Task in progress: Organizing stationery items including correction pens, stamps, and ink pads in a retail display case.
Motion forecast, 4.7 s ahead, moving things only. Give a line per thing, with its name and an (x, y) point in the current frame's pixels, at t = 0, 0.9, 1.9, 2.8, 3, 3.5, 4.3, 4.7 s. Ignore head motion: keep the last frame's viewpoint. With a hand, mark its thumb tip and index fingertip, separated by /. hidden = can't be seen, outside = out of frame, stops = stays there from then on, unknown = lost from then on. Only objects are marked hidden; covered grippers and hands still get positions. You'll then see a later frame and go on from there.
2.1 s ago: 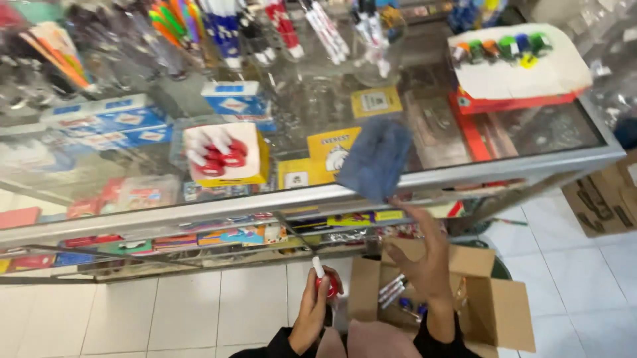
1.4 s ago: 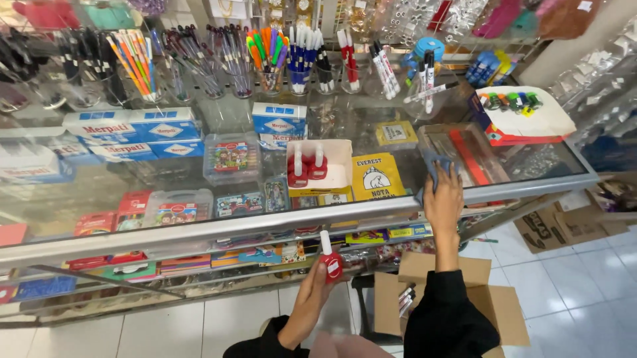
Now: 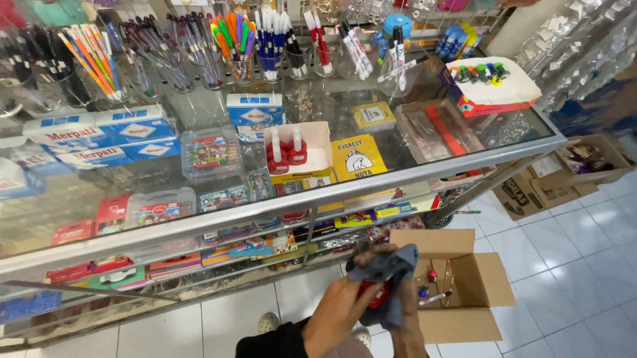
blue cleaning cloth: (388, 273) (377, 264) (389, 271) (365, 257) (382, 283) (357, 261) (334, 271) (401, 169)
red correction pen with white cap: (374, 293) (370, 261) (395, 276) (369, 268) (365, 265) (347, 263) (299, 266) (282, 223)
left hand: (377, 287)/(370, 281) (371, 274)/(369, 260) (391, 290)/(389, 275) (361, 269)/(365, 256) (358, 270)/(362, 254) (344, 263)/(346, 253) (310, 273)/(302, 257) (283, 231)/(291, 213)
right hand: (422, 261)/(390, 243) (382, 283)/(389, 246) (426, 264)/(392, 260) (383, 274)/(371, 242) (414, 274)/(373, 257) (358, 270)/(350, 244) (348, 233)/(329, 248) (402, 150)/(405, 153)

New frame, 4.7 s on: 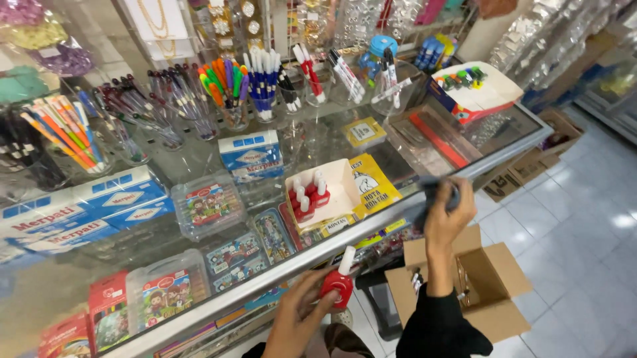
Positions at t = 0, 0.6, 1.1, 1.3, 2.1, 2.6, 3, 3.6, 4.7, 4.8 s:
blue cleaning cloth: (436, 197) (413, 154) stops
red correction pen with white cap: (337, 285) (348, 168) (337, 169) (338, 167) (340, 169) (336, 171) (334, 172) (330, 172) (335, 169) (339, 173)
red correction pen with white cap: (304, 210) (297, 208) (311, 211) (332, 204) (363, 194) (289, 214) (279, 217) (323, 214) (340, 183) (342, 186)
left hand: (335, 291)/(334, 266) (310, 209)/(290, 188) (319, 208)/(311, 196) (337, 202)/(330, 187) (331, 208)/(296, 175) (300, 217)/(281, 203) (291, 220)/(272, 206) (332, 220)/(313, 204) (322, 228)/(285, 190) (324, 230)/(288, 190)
right hand: (449, 184)/(444, 183) (353, 174)/(354, 159) (337, 177)/(337, 161) (341, 174)/(342, 158) (377, 183)/(380, 164) (332, 173)/(339, 159) (341, 174)/(340, 157) (342, 169)/(337, 156) (347, 185)/(350, 161) (355, 191)/(362, 150)

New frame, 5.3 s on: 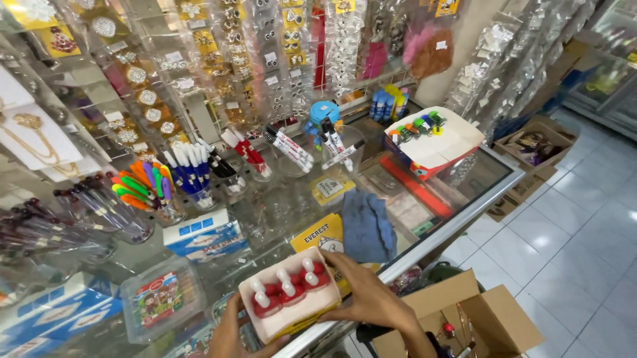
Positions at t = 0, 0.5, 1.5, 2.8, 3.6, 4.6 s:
red correction pen with white cap: (312, 268) (420, 184) (386, 104) (372, 113) hidden hidden
red correction pen with white cap: (315, 280) (425, 197) (389, 112) (373, 120) hidden hidden
yellow box of correction pens: (291, 295) (401, 206) (376, 117) (362, 125) stops
white cardboard tray with red and purple sides: (434, 141) (434, 141) (434, 141) (436, 146) (440, 204) (244, 307)
orange-capped sharpener: (395, 137) (395, 137) (395, 137) (398, 143) (388, 195) (192, 319)
green-capped sharpener: (403, 134) (403, 134) hidden (406, 141) (400, 192) (210, 299)
orange-capped sharpener: (411, 130) (411, 130) hidden (415, 137) (412, 188) (224, 285)
green-capped sharpener: (421, 126) (421, 126) hidden (424, 132) (423, 182) (236, 272)
blue-capped sharpener: (429, 122) (429, 122) hidden (431, 127) (431, 177) (245, 260)
green-capped sharpener: (437, 119) (437, 119) (437, 119) (440, 124) (442, 173) (254, 249)
small yellow plastic piece: (437, 130) (437, 130) (437, 130) (439, 138) (440, 190) (259, 268)
left hand: (286, 336)/(251, 283) (391, 242)/(360, 195) (356, 188)/(325, 162) (360, 197)/(326, 168) (393, 214)/(377, 203) (203, 344)/(166, 335)
right hand: (322, 322)/(320, 251) (422, 236)/(425, 204) (392, 130)/(397, 122) (430, 180)/(432, 170) (444, 260)/(433, 246) (291, 279)/(291, 261)

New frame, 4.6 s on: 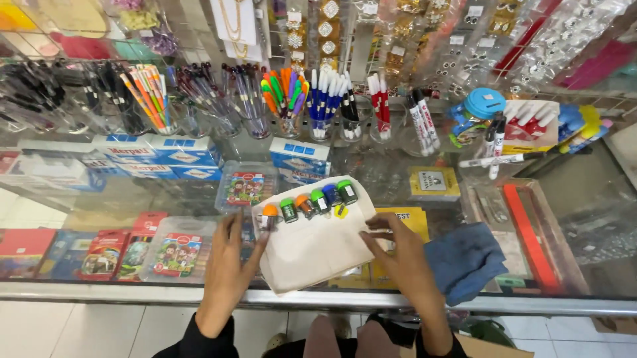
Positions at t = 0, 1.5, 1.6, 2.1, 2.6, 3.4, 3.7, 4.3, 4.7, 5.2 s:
white cardboard tray with red and purple sides: (317, 235) (302, 229) (302, 229) (302, 229) (302, 229) (294, 233) (303, 226) (273, 239) stops
orange-capped sharpener: (269, 217) hidden hidden hidden hidden (385, 163) stops
green-capped sharpener: (289, 210) (284, 209) (285, 208) (376, 174) (396, 173) (388, 178) stops
orange-capped sharpener: (305, 206) (300, 203) (299, 201) (403, 185) stops
green-capped sharpener: (320, 202) (314, 194) (314, 193) (420, 180) (422, 180) (423, 186) stops
blue-capped sharpener: (332, 196) (331, 188) (331, 188) hidden hidden (325, 191) (328, 188) (374, 202) stops
green-capped sharpener: (346, 192) (345, 191) (345, 191) hidden hidden hidden (347, 178) (389, 196) stops
small yellow plastic piece: (340, 211) (407, 212) stops
tiny clear ring: hidden hidden hidden hidden hidden hidden hidden (284, 224) (284, 224) (302, 211)
left hand: (267, 241)/(245, 216) (265, 217)/(270, 201) (264, 219)/(271, 197) (347, 178)/(376, 152) (378, 170)/(395, 154) (272, 296)/(260, 202) (281, 291)/(276, 224) (229, 276)/(218, 225) (220, 239)/(210, 231) (216, 240)/(209, 236)
right hand: (364, 238)/(372, 222) (297, 214)/(304, 192) (296, 210)/(306, 195) (399, 191)/(411, 175) (392, 193)/(408, 172) (314, 202)/(335, 168) (324, 196)/(338, 172) (370, 212)/(384, 190) (301, 219)/(304, 205) (302, 212)/(305, 201)

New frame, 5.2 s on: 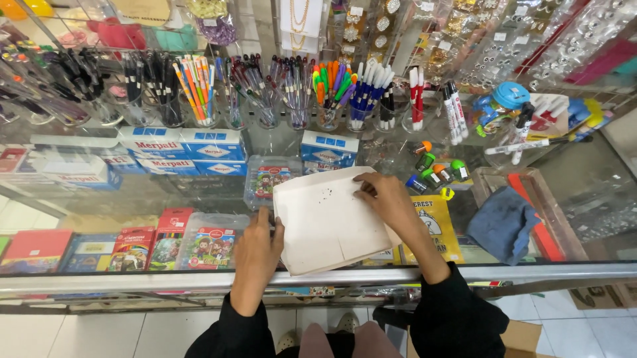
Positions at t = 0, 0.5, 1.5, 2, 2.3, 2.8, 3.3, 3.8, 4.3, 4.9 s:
blue cleaning cloth: (503, 225) (503, 225) (503, 225) (503, 225) (503, 225) (525, 233) (500, 213) (495, 211) (496, 212) outside
white cardboard tray with red and purple sides: (332, 221) (331, 220) (309, 220) (291, 206) (279, 203) (278, 226) (307, 249) outside outside outside
blue-capped sharpener: (416, 184) (416, 184) (416, 184) (416, 184) (421, 175) (406, 194) stops
left hand: (279, 221)/(270, 218) (282, 222)/(272, 219) (255, 229)/(258, 225) (240, 222)/(248, 212) (228, 235)/(230, 217) (223, 261)/(221, 240) (254, 271)/(237, 254) outside outside (362, 347)/(349, 312)
right hand: (355, 194)/(356, 184) (355, 199)/(358, 192) outside/(374, 353) (427, 295)/(422, 298) (423, 187)/(428, 169) (450, 194)/(473, 183) (462, 216)/(503, 200) (478, 221)/(508, 199) (479, 221)/(497, 198) outside/(473, 357)

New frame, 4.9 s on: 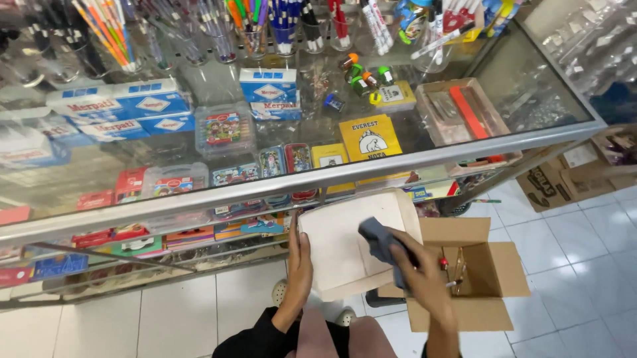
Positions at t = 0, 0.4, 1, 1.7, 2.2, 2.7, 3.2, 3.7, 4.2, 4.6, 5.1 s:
blue cleaning cloth: (386, 247) (382, 223) (353, 234) (400, 208) (355, 213) (368, 244) (370, 231) (383, 246) (416, 221) (403, 216) (388, 251)
white cardboard tray with red and purple sides: (358, 244) (392, 246) (397, 240) (384, 233) (394, 223) (398, 218) (383, 197) (384, 205) (380, 209) (381, 219) (368, 211)
left hand: (305, 236)/(295, 215) (334, 232)/(335, 207) (333, 227)/(334, 199) (329, 217)/(330, 190) (335, 212)/(336, 185) (331, 208)/(333, 180) (322, 207)/(322, 179) (325, 214)/(320, 187) (331, 219)/(326, 192) (337, 220)/(335, 194) (314, 223)/(314, 200)
right hand: (399, 239)/(399, 223) (377, 234)/(380, 215) (360, 254)/(353, 232) (386, 232)/(376, 214) (368, 236)/(358, 220) (370, 260)/(357, 251) (373, 254)/(363, 238) (389, 232)/(388, 210) (423, 217)/(425, 200) (414, 216)/(412, 191) (393, 227)/(386, 218)

